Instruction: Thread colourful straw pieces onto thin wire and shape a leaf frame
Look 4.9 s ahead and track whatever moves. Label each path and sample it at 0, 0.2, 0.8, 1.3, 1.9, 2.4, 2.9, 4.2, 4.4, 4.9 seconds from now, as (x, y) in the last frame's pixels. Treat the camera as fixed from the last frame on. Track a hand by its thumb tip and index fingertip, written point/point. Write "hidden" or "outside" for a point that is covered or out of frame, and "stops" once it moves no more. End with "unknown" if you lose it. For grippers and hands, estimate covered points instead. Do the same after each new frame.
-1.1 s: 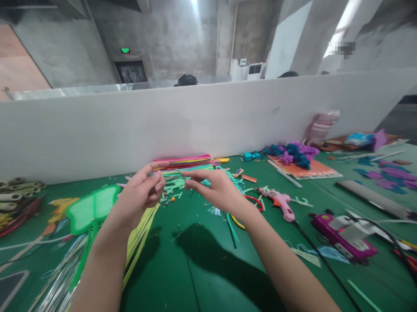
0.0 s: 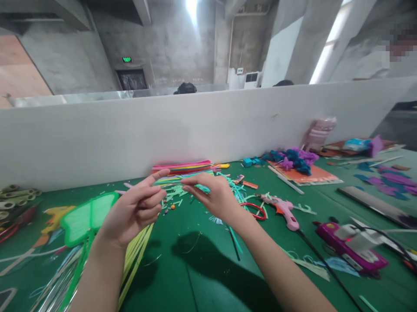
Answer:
thin clear wire: (176, 184) (177, 182) (178, 190) (175, 192) (180, 194) (178, 190) (180, 189) (177, 192) (179, 191) (180, 189)
left hand: (160, 186)/(168, 172) (166, 181)/(173, 181) (176, 184)/(176, 192) (168, 185)/(170, 186) (177, 189)/(177, 194) (177, 185)/(174, 193) (175, 181)/(174, 192) (177, 184)/(172, 197) (179, 184)/(173, 197) (180, 182)/(175, 196)
right hand: (185, 187)/(179, 184) (187, 184)/(184, 184) (183, 187)/(178, 188) (187, 192)/(184, 188) (181, 198)/(187, 193) (184, 192)/(180, 192) (189, 188)/(189, 192) (185, 189)/(188, 196) (184, 189)/(190, 196) (183, 190)/(192, 196)

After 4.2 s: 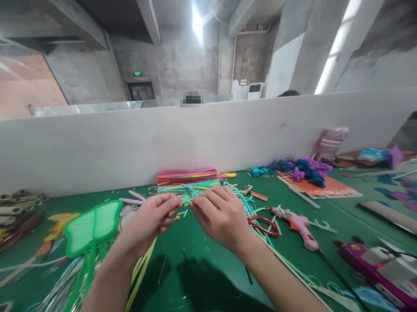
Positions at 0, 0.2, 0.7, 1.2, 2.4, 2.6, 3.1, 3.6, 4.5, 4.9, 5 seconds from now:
thin clear wire: (185, 204) (187, 203) (188, 201) (187, 199) (190, 200) (191, 200) (190, 201) (191, 201) (194, 196) stops
left hand: (185, 195)/(179, 209) (188, 196)/(181, 210) (188, 194)/(183, 208) (187, 193)/(180, 207) (192, 195)/(186, 210) (192, 195)/(186, 209) (190, 197)/(188, 210) (191, 198)/(186, 214) (189, 204)/(191, 205) (190, 204)/(190, 202) (190, 206)/(191, 202)
right hand: (193, 201)/(196, 208) (193, 201)/(198, 209) (191, 202)/(201, 208) (195, 198)/(202, 204) (196, 196)/(202, 202) (198, 195)/(203, 202) (194, 198)/(201, 201) (195, 198)/(206, 205) (200, 193)/(211, 199) (202, 191)/(214, 199) (203, 191)/(215, 198)

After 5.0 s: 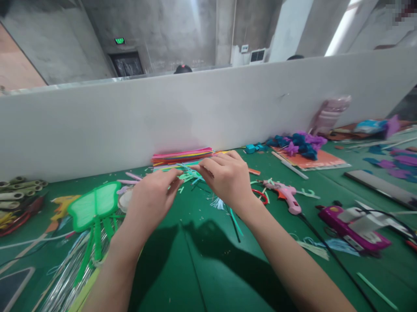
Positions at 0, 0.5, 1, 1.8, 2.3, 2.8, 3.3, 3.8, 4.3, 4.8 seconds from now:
thin clear wire: (186, 170) (186, 175) (185, 180) (185, 183) (185, 186) (185, 187) (180, 187) (181, 184) (180, 178) (182, 177)
left hand: (181, 181)/(182, 177) (179, 182)/(182, 180) (176, 186)/(180, 187) (179, 186)/(182, 186) (177, 190)/(181, 191) (178, 190)/(182, 193) (169, 188)/(174, 189) (164, 182)/(162, 185) (158, 175)/(150, 183) (152, 171)/(143, 183)
right hand: (193, 165)/(205, 172) (193, 169)/(203, 174) (192, 172)/(203, 178) (191, 174)/(201, 181) (190, 178)/(200, 181) (188, 185)/(190, 186) (187, 181)/(191, 187) (187, 183)/(193, 185) (187, 181)/(194, 183) (188, 179)/(195, 183)

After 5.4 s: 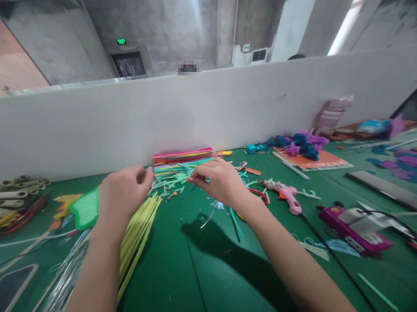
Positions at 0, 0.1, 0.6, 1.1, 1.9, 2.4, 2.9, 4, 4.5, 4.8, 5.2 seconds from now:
thin clear wire: (184, 177) (184, 177) (186, 175) (186, 175) (186, 174) (187, 174) (188, 170) (186, 168) (183, 173) (183, 178) (181, 176)
left hand: (150, 171)/(143, 184) (149, 171)/(144, 183) (149, 169)/(145, 182) (150, 168)/(144, 184) (149, 166)/(145, 181) (150, 165)/(147, 177) (154, 165)/(151, 162) (149, 168)/(144, 173) (164, 175)/(159, 183) (183, 185)/(176, 193) (178, 176)/(177, 185)
right hand: (189, 177)/(196, 182) (188, 176)/(195, 182) (191, 174)/(197, 180) (190, 174)/(196, 180) (191, 174)/(196, 180) (192, 173)/(197, 180) (194, 172)/(200, 176) (192, 171)/(196, 174) (183, 175)/(181, 157) (183, 174)/(178, 173) (190, 171)/(181, 175)

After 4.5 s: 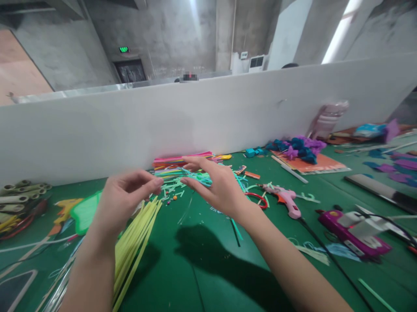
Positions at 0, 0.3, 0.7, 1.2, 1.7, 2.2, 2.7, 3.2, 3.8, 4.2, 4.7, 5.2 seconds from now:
thin clear wire: (182, 178) (183, 183) (181, 181) (184, 181) (189, 184) (190, 179) (184, 183) (186, 182) stops
left hand: (165, 180)/(159, 187) (182, 190)/(176, 198) (178, 180)/(177, 190) (177, 183)/(174, 193) (185, 193)/(185, 191) (186, 196)/(186, 193) (186, 184)/(186, 192) (187, 185)/(185, 191) (184, 179)/(186, 190) (187, 182)/(183, 192) (185, 181)/(182, 191) (183, 184)/(187, 181)
right hand: (183, 180)/(180, 163) (183, 179)/(178, 178) (190, 176)/(181, 180) (187, 175)/(184, 176) (188, 175)/(182, 176) (189, 173)/(185, 173) (191, 177)/(183, 179) (189, 175)/(185, 176) (192, 175)/(186, 180) (192, 174)/(186, 178) (195, 172)/(188, 176) (189, 178)/(188, 182)

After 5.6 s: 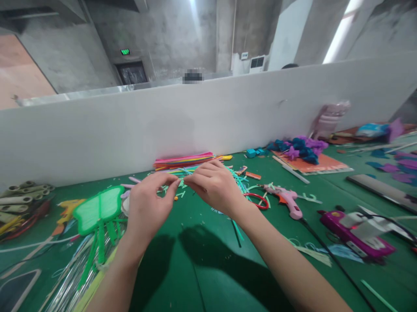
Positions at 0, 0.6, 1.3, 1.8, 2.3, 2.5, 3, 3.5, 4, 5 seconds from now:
thin clear wire: (182, 180) (182, 184) (182, 186) (182, 186) (179, 183) (181, 174) (178, 184) (178, 188) (177, 190) (180, 182)
left hand: (181, 182)/(183, 183) (177, 184)/(179, 185) (174, 186)/(179, 187) (172, 189)/(181, 190) (171, 180)/(173, 179) (147, 165)/(152, 161) (180, 179)/(175, 185) (178, 176)/(173, 183) (175, 172)/(171, 178) (172, 172)/(171, 174)
right hand: (186, 180)/(186, 184) (188, 185)/(189, 189) (186, 187)/(188, 191) (189, 188)/(187, 191) (194, 187)/(186, 190) (192, 178)/(186, 182) (177, 188)/(176, 191) (180, 192)/(179, 193) (182, 193)/(181, 196) (183, 186)/(187, 188)

